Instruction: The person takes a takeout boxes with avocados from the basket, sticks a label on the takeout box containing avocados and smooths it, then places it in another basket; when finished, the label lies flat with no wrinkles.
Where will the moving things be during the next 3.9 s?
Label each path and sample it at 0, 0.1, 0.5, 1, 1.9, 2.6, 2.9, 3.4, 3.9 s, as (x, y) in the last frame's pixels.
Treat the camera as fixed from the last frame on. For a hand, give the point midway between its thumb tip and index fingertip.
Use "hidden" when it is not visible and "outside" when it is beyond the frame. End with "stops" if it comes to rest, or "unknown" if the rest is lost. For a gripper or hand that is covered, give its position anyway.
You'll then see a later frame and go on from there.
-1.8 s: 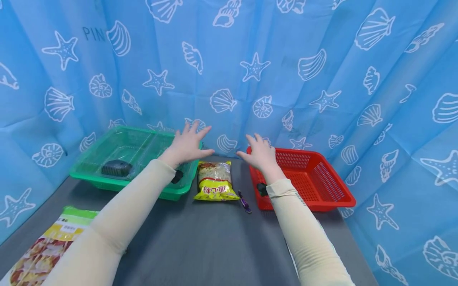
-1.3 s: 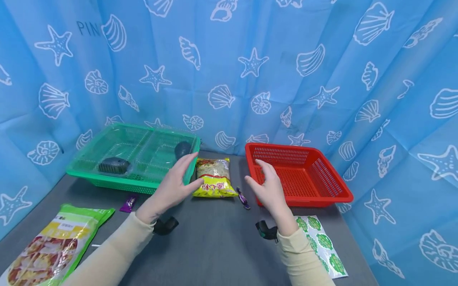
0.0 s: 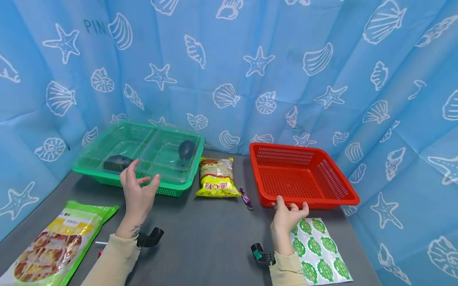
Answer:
clear takeout box with avocado: (170, 155) (170, 155) (170, 155) (170, 155) (172, 151) (210, 199) (209, 240) (208, 252) (209, 250)
left hand: (154, 167) (154, 163) (161, 158) (168, 160) (159, 154) (168, 185) (174, 215) (178, 231) (167, 243)
right hand: (297, 199) (297, 199) (297, 199) (297, 200) (297, 199) (297, 199) (296, 199) (297, 200) (268, 242)

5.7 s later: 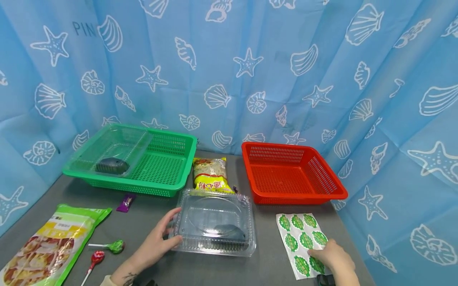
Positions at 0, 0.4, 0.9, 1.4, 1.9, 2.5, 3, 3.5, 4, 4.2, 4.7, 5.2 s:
sheet of green labels: (306, 243) (308, 246) (314, 229) (251, 249) (239, 237) (241, 244) (241, 243) (193, 266) (170, 271) (158, 274) stops
round green label: (310, 220) (314, 219) (310, 197) (244, 211) (239, 208) (244, 212) (266, 206) (276, 204) (271, 204) (268, 203) (218, 215) (217, 191)
left hand: (187, 222) (185, 222) (181, 214) (239, 228) (241, 223) (242, 225) (229, 221) (170, 247) unknown

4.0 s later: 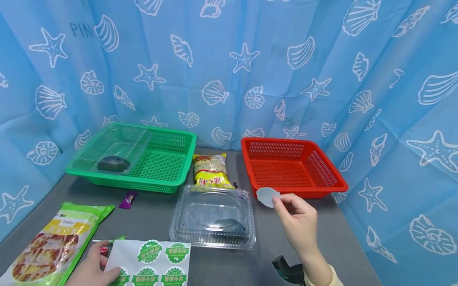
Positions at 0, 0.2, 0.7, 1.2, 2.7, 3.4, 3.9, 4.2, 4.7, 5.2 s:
clear takeout box with avocado: (213, 217) (213, 217) (213, 217) (213, 217) (213, 217) (213, 217) (214, 215) (216, 215) (221, 224) (221, 225)
sheet of green labels: (166, 259) (154, 260) stops
round green label: (268, 197) (266, 196) (216, 209) (216, 186) (214, 207) (214, 208) (214, 207) (218, 206) (221, 211) (222, 211)
right hand: (278, 201) (274, 199) (236, 204) (234, 181) (224, 206) (228, 216) (241, 216) (243, 218) (246, 230) (256, 209)

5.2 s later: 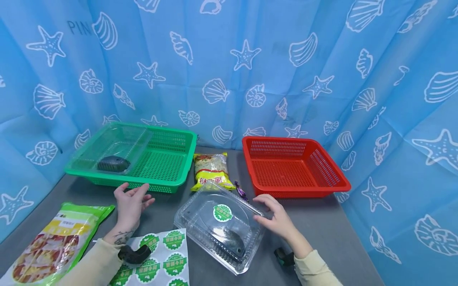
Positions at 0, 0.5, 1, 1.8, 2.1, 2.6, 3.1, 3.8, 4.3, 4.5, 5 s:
clear takeout box with avocado: (222, 227) (221, 227) (222, 228) (224, 222) (222, 222) (224, 200) (268, 148) (280, 161) (279, 164) stops
round green label: (223, 213) (223, 213) (223, 215) (224, 208) (222, 205) (225, 184) (269, 136) (280, 151) (276, 157) stops
left hand: (142, 184) (131, 179) stops
right hand: (258, 210) (252, 209) (253, 210) (258, 213) (258, 211) (265, 190) (302, 151) (309, 159) (302, 162) stops

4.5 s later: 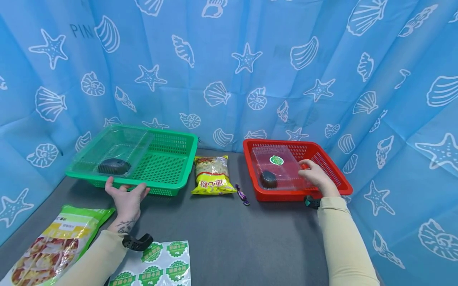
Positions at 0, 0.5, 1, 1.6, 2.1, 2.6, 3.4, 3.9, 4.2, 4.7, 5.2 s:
clear takeout box with avocado: (116, 151) (116, 151) (116, 151) (116, 151) (116, 151) (116, 151) (115, 151) (120, 155) (123, 156) (127, 155) (130, 154)
left hand: (133, 180) (133, 180) (133, 180) (133, 180) (122, 176) (87, 151) (82, 151) (92, 151) (101, 153) (108, 148) (110, 147)
right hand: (302, 168) (303, 168) (313, 165) (309, 192) stops

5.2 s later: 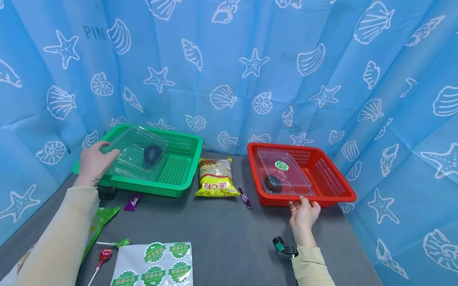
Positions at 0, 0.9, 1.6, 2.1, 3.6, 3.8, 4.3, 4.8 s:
clear takeout box with avocado: (136, 153) (149, 145) (210, 203) (226, 241) (227, 230) (223, 225) stops
sheet of green labels: (152, 267) (152, 267) (152, 267) (152, 267) (152, 267) (152, 267) (152, 267) (167, 272)
left hand: (117, 146) (120, 141) (182, 172) (204, 200) (199, 220) (197, 214) (172, 238) (164, 264)
right hand: (312, 195) (311, 195) (311, 195) (294, 204) (268, 229) (264, 224) stops

